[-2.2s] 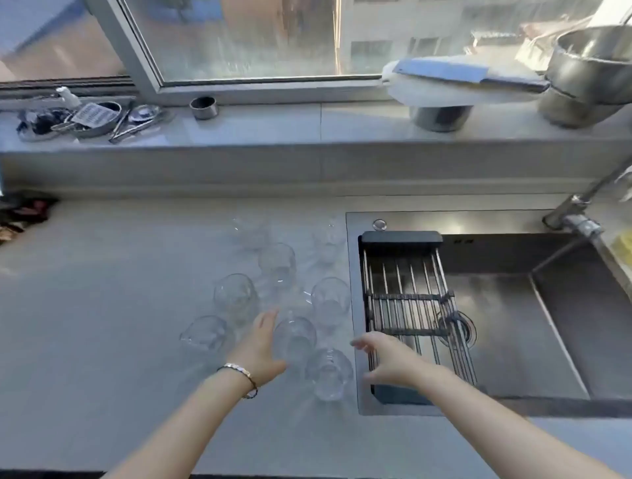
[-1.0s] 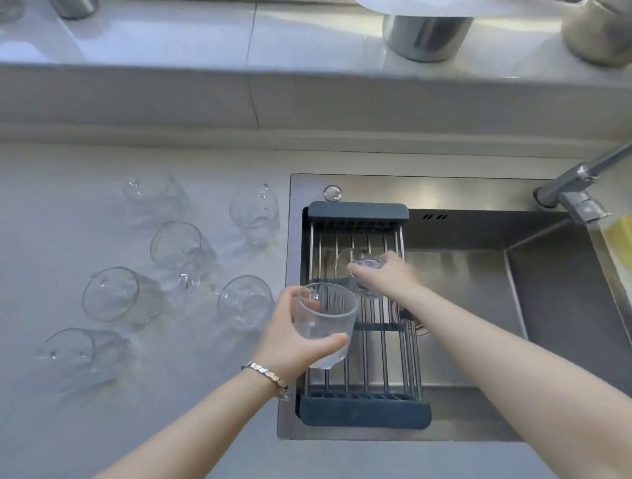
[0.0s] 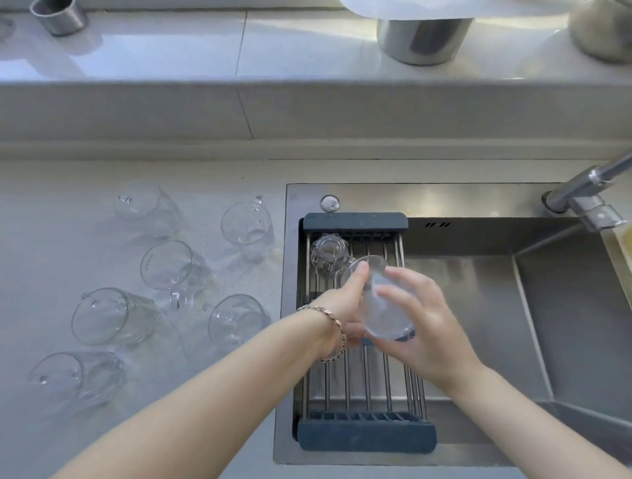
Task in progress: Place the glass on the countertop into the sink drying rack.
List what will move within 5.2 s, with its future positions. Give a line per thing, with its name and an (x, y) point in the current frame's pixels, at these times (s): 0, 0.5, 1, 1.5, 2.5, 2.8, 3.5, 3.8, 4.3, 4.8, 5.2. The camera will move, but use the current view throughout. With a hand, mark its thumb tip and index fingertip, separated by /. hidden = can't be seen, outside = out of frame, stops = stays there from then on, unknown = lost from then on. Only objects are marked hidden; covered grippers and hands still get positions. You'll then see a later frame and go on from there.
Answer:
frosted-base glass mug: (380, 301) (377, 245) (378, 251) stops
frosted-base glass mug: (238, 324) (238, 324) (245, 326) (252, 329) (329, 291) (326, 299) (335, 295) (333, 292) stops
clear glass mug: (174, 270) (174, 270) (174, 270) (175, 265) (256, 327) (326, 350) (390, 302) (378, 295) (383, 292) stops
clear glass mug: (248, 227) (248, 227) (248, 227) (248, 227) (248, 227) (248, 227) (248, 227) (248, 227) (248, 227) (257, 245) (373, 367)
clear glass mug: (112, 318) (112, 318) (112, 318) (112, 318) (112, 318) (112, 318) (112, 318) (112, 318) (112, 318) (119, 308) (218, 337)
left hand: (368, 264)/(378, 310) (331, 262)/(342, 236) (276, 265)/(285, 235) (199, 282)/(150, 246) (276, 356)/(245, 297) (332, 335)/(304, 310) (336, 305)/(350, 274) (334, 304)/(348, 275) (227, 270)/(224, 240) (136, 321)/(124, 289) (235, 341)/(217, 292)
right hand: (366, 335)/(372, 284) (364, 256)/(376, 224) (331, 317)/(331, 283) (238, 363)/(262, 305) (338, 316)/(355, 275) (350, 387)/(341, 330) (399, 321)/(385, 279) (387, 307)/(370, 273) (294, 289)/(304, 238) (237, 272)/(266, 236) (354, 378)/(384, 351)

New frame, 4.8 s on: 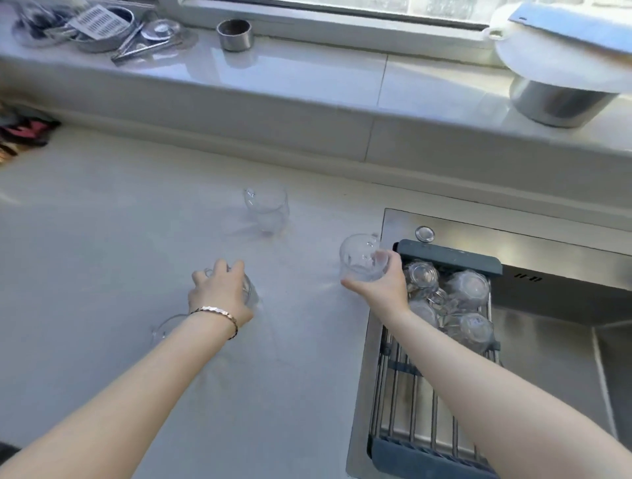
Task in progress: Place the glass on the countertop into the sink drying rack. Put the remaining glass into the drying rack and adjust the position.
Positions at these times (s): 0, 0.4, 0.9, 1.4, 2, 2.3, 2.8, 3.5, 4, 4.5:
clear glass mug: (363, 259) (467, 405) (412, 359) (415, 364) (429, 375) (437, 381) (415, 363) stops
clear glass mug: (233, 287) (330, 335) (349, 379) (359, 381) (514, 422) (504, 408) (479, 380) (469, 378) stops
clear glass mug: (173, 331) (173, 331) (173, 331) (173, 331) (173, 331) (173, 331) (173, 331) (173, 331) (190, 341) (307, 304)
left hand: (245, 303)/(238, 272) (346, 343)/(334, 293) (365, 391)/(360, 332) (378, 396)/(372, 338) (514, 439)/(501, 365) (466, 417)/(457, 356) (379, 418)/(397, 380) (352, 336)/(358, 311) (152, 285)/(160, 273) (280, 238)/(247, 186)
right hand: (343, 279)/(372, 252) (448, 410)/(478, 392) (393, 362)/(430, 353) (425, 388)/(432, 364) (542, 472)/(519, 397) (505, 428)/(526, 391) (469, 392)/(476, 351) (403, 400)/(397, 373) (172, 382)/(208, 312) (278, 331)/(311, 286)

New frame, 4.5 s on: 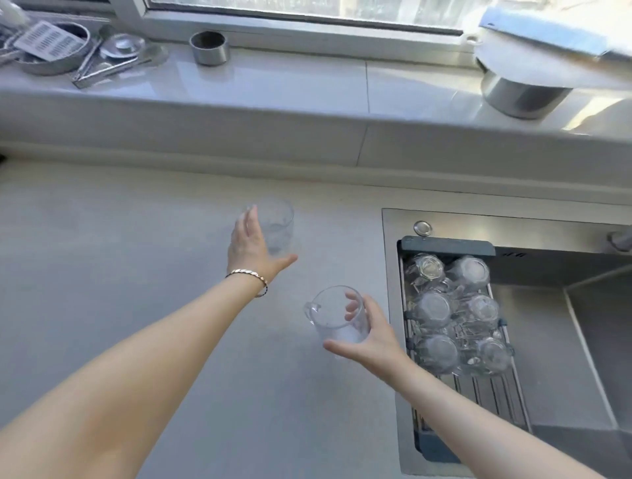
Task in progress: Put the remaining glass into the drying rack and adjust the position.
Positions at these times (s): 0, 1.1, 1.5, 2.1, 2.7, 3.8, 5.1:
clear glass mug: (339, 316) (456, 404) (467, 415) (465, 403) (449, 401) (440, 405) (440, 405)
frosted-base glass mug: (272, 226) (375, 429) (403, 418) (547, 418) (487, 401) stops
left hand: (294, 254)/(251, 206) outside/(361, 400) (450, 468)/(387, 381) (478, 421)/(468, 374) (453, 422)/(457, 383) (426, 271)/(448, 247) (437, 283)/(429, 247)
right hand: (323, 350)/(339, 298) (452, 423)/(454, 379) (471, 433)/(463, 381) (561, 451)/(540, 400) (489, 422)/(482, 374) (458, 282)/(470, 256) (487, 276)/(453, 274)

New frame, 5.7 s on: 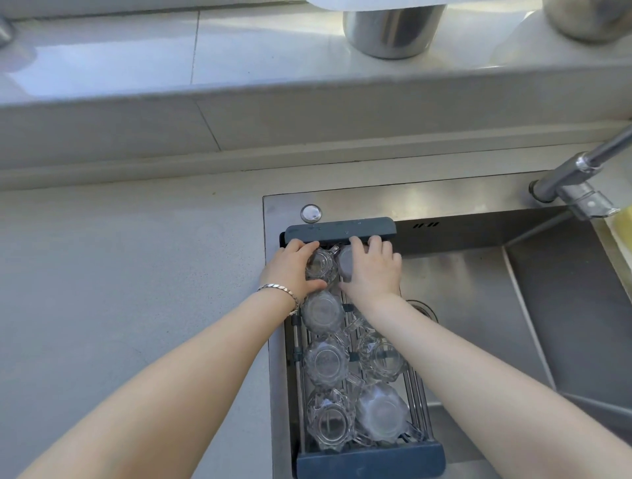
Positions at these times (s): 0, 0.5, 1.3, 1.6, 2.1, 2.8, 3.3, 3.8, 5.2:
clear glass mug: (377, 308) (377, 308) (377, 308) (377, 308) (379, 304) (431, 320) (368, 305) stops
left hand: (325, 278)/(316, 235) (326, 279)/(315, 237) (324, 277)/(312, 239) (323, 273)/(310, 246) (302, 322)/(346, 297) (340, 318)/(311, 286) (333, 324)/(322, 286) (335, 319)/(320, 283) (311, 373)/(344, 352)
right hand: (338, 279)/(355, 235) (365, 278)/(344, 242) (356, 279)/(374, 242) (375, 307)/(382, 265) (375, 319)/(373, 278) (420, 295)/(446, 299) (362, 271)/(381, 284) (356, 310)/(377, 291) (372, 374)/(377, 325)

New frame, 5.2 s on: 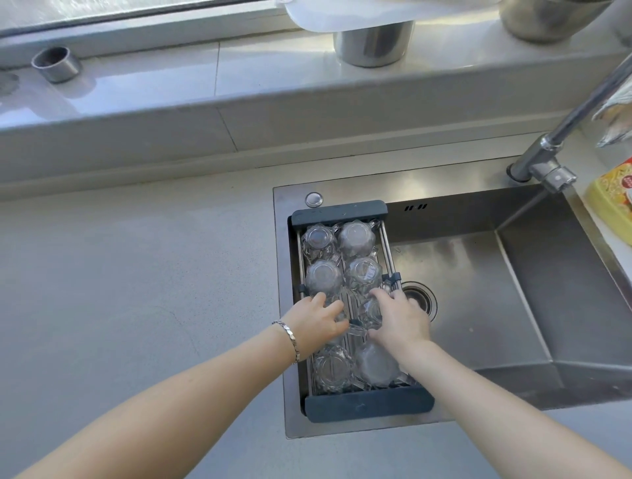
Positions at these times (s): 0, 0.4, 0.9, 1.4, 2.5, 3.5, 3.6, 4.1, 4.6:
clear glass mug: (375, 312) (411, 312) (372, 313) stops
frosted-base glass mug: (377, 363) (377, 363) (377, 363) (377, 363) (401, 350) (375, 361) stops
left hand: (315, 325)/(343, 309) (333, 332)/(330, 299) (338, 332)/(329, 298) (332, 329)/(334, 288) (316, 396)/(329, 360) (345, 378)/(335, 330) (347, 378)/(334, 332) (347, 378)/(328, 339) (346, 367)/(330, 337)
right hand: (368, 328)/(372, 288) (408, 338)/(406, 289) (361, 328)/(375, 289) (357, 325)/(378, 291) (389, 361)/(411, 318) (381, 390)/(362, 338) (379, 390)/(361, 339) (368, 367)/(388, 340) (376, 362)/(394, 367)

